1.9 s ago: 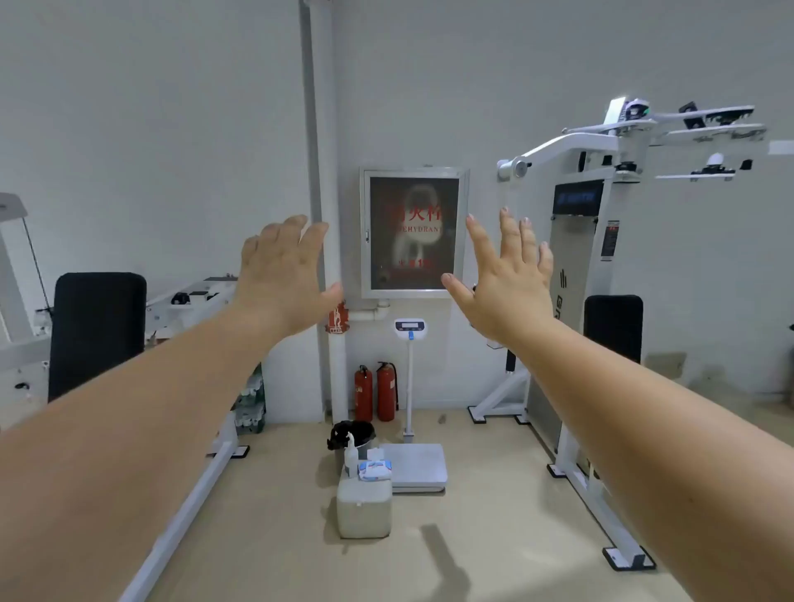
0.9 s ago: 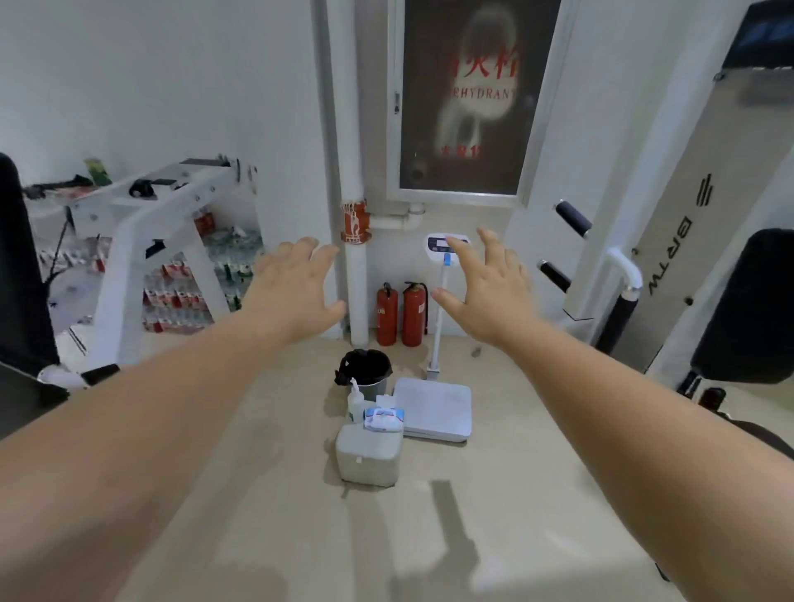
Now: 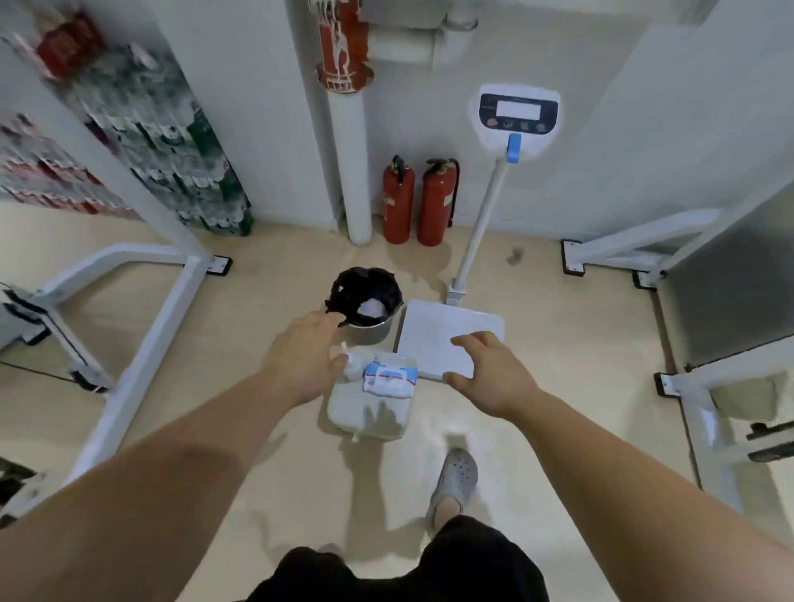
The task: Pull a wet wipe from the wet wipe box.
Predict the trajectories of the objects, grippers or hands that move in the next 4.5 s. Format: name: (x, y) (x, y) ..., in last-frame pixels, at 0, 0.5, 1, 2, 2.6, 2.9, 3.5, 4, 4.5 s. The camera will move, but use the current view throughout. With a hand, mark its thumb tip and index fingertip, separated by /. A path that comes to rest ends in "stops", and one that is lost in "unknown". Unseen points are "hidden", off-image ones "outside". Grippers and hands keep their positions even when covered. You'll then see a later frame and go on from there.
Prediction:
left hand: (342, 354)/(338, 316) (374, 372)/(376, 354) (389, 399)/(393, 375) (387, 397)/(386, 368) (388, 392)/(388, 365) (387, 397)/(390, 371) stops
right hand: (446, 373)/(455, 338) (412, 366)/(413, 355) (403, 396)/(397, 387) (386, 380)/(387, 378) (393, 386)/(387, 381) (396, 383)/(391, 380) (389, 377)/(393, 379) (395, 377)/(397, 378) (402, 369)/(398, 372)

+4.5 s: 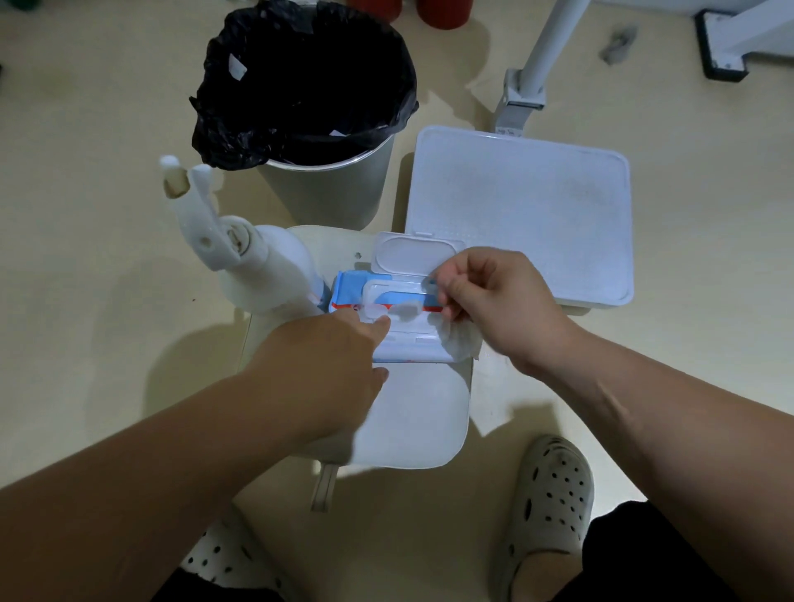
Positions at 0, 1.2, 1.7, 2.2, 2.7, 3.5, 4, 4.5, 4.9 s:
white wet wipe: (409, 315) (405, 300) (409, 304) (413, 304) (415, 301) (411, 297) (416, 288) (419, 303) (392, 301)
blue and white wet wipe pack: (402, 317) (409, 324) (409, 324) (409, 324) (411, 321) (408, 318) (416, 319) (423, 322) (405, 309)
left hand: (399, 355)/(404, 293) (388, 298)/(398, 315) (395, 297)/(407, 306) (391, 305)/(397, 322) (399, 305)/(393, 321) (381, 307)/(386, 320) (408, 287)/(388, 298) (393, 265)/(385, 287) (375, 280)/(364, 299)
right hand: (448, 279)/(440, 291) (401, 312)/(407, 302) (422, 309)/(424, 318) (419, 307)/(430, 312) (431, 299)/(445, 317) (434, 283)/(444, 302) (431, 276)/(443, 298) (440, 281)/(456, 289) (413, 332)/(401, 319)

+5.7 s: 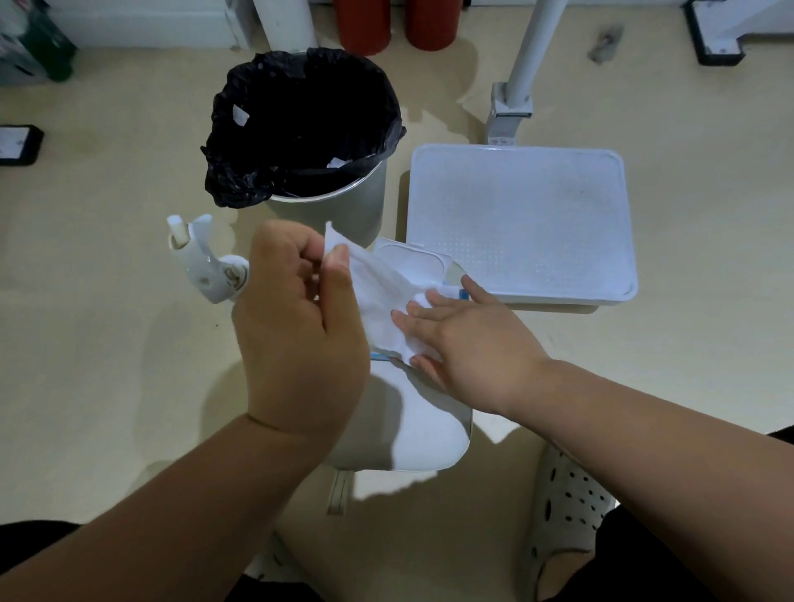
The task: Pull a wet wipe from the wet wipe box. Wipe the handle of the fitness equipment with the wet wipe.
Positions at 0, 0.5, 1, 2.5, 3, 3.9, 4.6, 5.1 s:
white wet wipe: (376, 293) (404, 294) (444, 125) (507, 313) (634, 322) hidden hidden hidden
blue and white wet wipe pack: (409, 325) (398, 311) stops
left hand: (325, 241)/(322, 257) (367, 253)/(364, 270) (348, 19)/outside (364, 343)/(358, 349) (353, 314)/(354, 325) unknown
right hand: (412, 355)/(395, 315) (439, 272)/(426, 263) (498, 115)/(469, 120) (641, 280)/(635, 285) (641, 316)/(635, 327) unknown

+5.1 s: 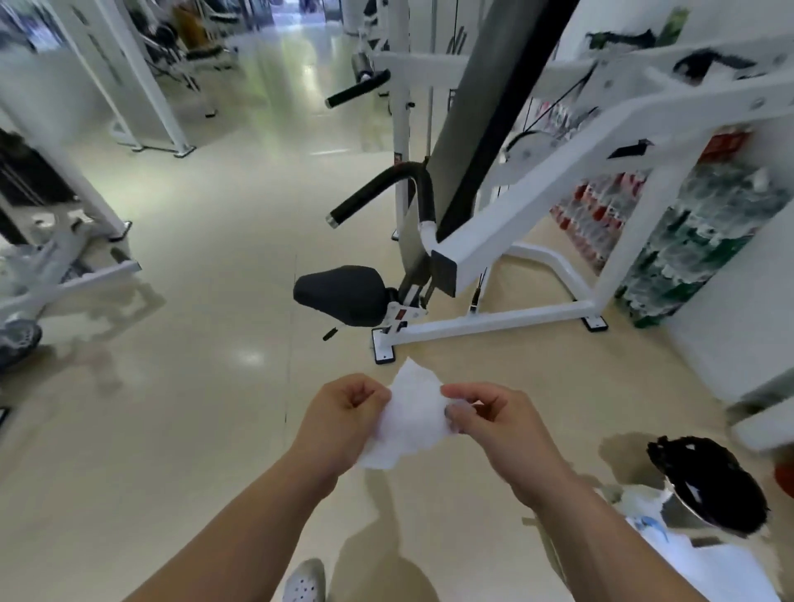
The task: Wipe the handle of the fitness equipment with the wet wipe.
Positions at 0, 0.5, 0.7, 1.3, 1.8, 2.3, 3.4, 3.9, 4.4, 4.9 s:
white wet wipe: (409, 413) (335, 330) (354, 279) (419, 195) (422, 192) (417, 189) (410, 156) (421, 156) (414, 198) (408, 153)
left hand: (379, 396)/(384, 413) (319, 303)/(317, 313) (338, 264)/(337, 273) (409, 177)/(407, 180) (412, 178)/(420, 172) (385, 178)/(399, 170) (387, 175)/(398, 173) (389, 178)/(398, 175) (388, 178)/(386, 179) (386, 179)/(381, 181)
right hand: (450, 409)/(442, 393) (367, 337)/(367, 317) (380, 273)/(383, 259) (437, 182)/(449, 177) (413, 195)/(437, 195) (407, 190)/(436, 191) (374, 168)/(421, 157) (372, 164)/(433, 167) (386, 195)/(441, 200) (350, 166)/(396, 160)

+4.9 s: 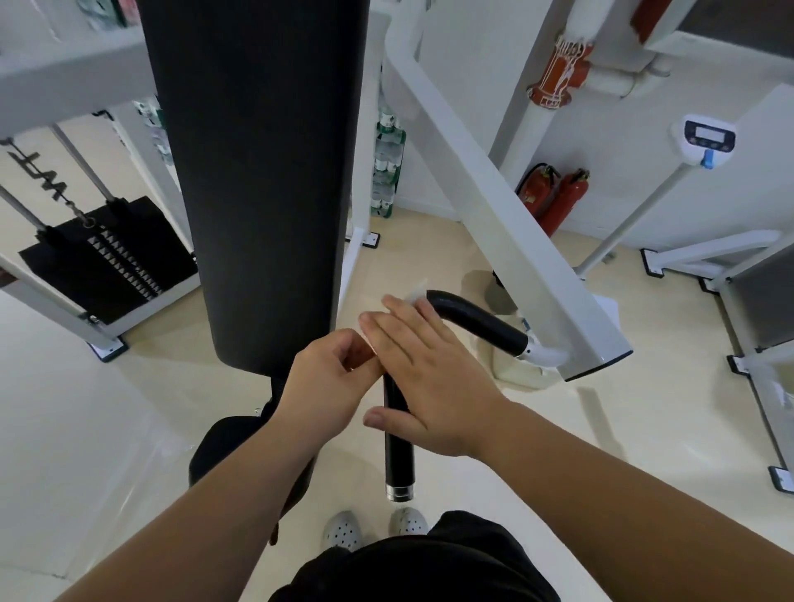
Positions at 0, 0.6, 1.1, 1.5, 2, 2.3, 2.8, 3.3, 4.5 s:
white wet wipe: (416, 298) (397, 302) (388, 402) (412, 311) (400, 420) (407, 317) (398, 380) (433, 304) (412, 373)
left hand: (385, 353)/(377, 362) (380, 399)/(386, 415) (331, 364)/(363, 354) (331, 328)/(372, 326) (354, 349)/(398, 346) (345, 328)/(385, 331) (361, 314)/(400, 313) (388, 287)/(404, 269) (407, 292)/(422, 292)
right hand: (358, 408)/(366, 317) (379, 376)/(393, 293) (402, 552)/(372, 434) (347, 426)/(375, 330) (325, 518)/(396, 435) (325, 385)/(396, 323) (319, 469)/(394, 398) (337, 367)/(400, 302) (338, 457)/(418, 377)

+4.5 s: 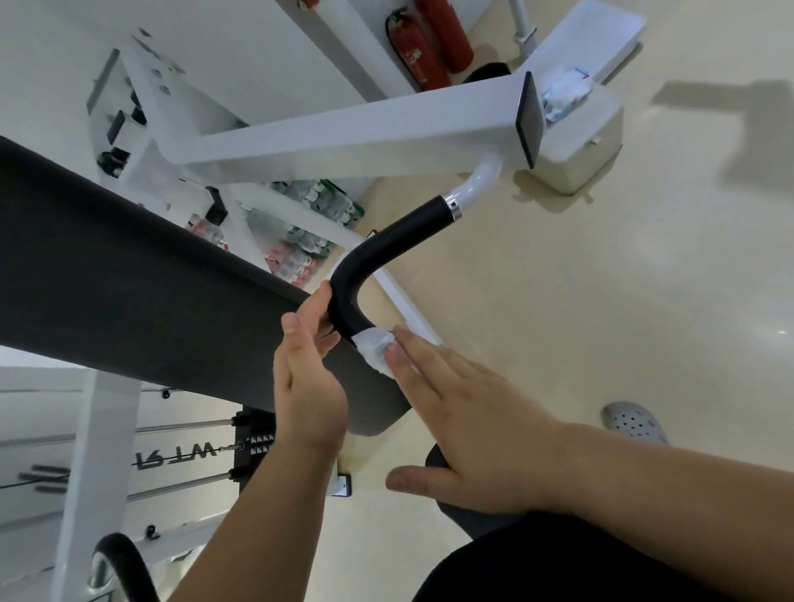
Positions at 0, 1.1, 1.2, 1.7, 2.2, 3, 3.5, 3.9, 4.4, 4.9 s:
white wet wipe: (376, 349) (385, 354) (407, 371) (366, 351) (388, 355) (359, 301) (404, 235) (315, 266) (427, 382) (335, 319)
left hand: (284, 316)/(328, 283) (273, 316)/(329, 283) (272, 315)/(328, 283) (276, 308)/(334, 284) (284, 308)/(327, 280) (250, 300)/(321, 285) (271, 290)/(335, 271) (260, 302)/(320, 282) (293, 356)/(337, 322) (300, 390)/(307, 350)
right hand: (387, 474)/(391, 341) (418, 357)/(385, 348) (422, 362)/(395, 354) (359, 340)/(353, 308) (388, 371)/(375, 331) (375, 376)/(355, 307) (401, 277)/(414, 200) (321, 351)/(310, 275) (498, 491)/(443, 394) (374, 399)/(327, 314)

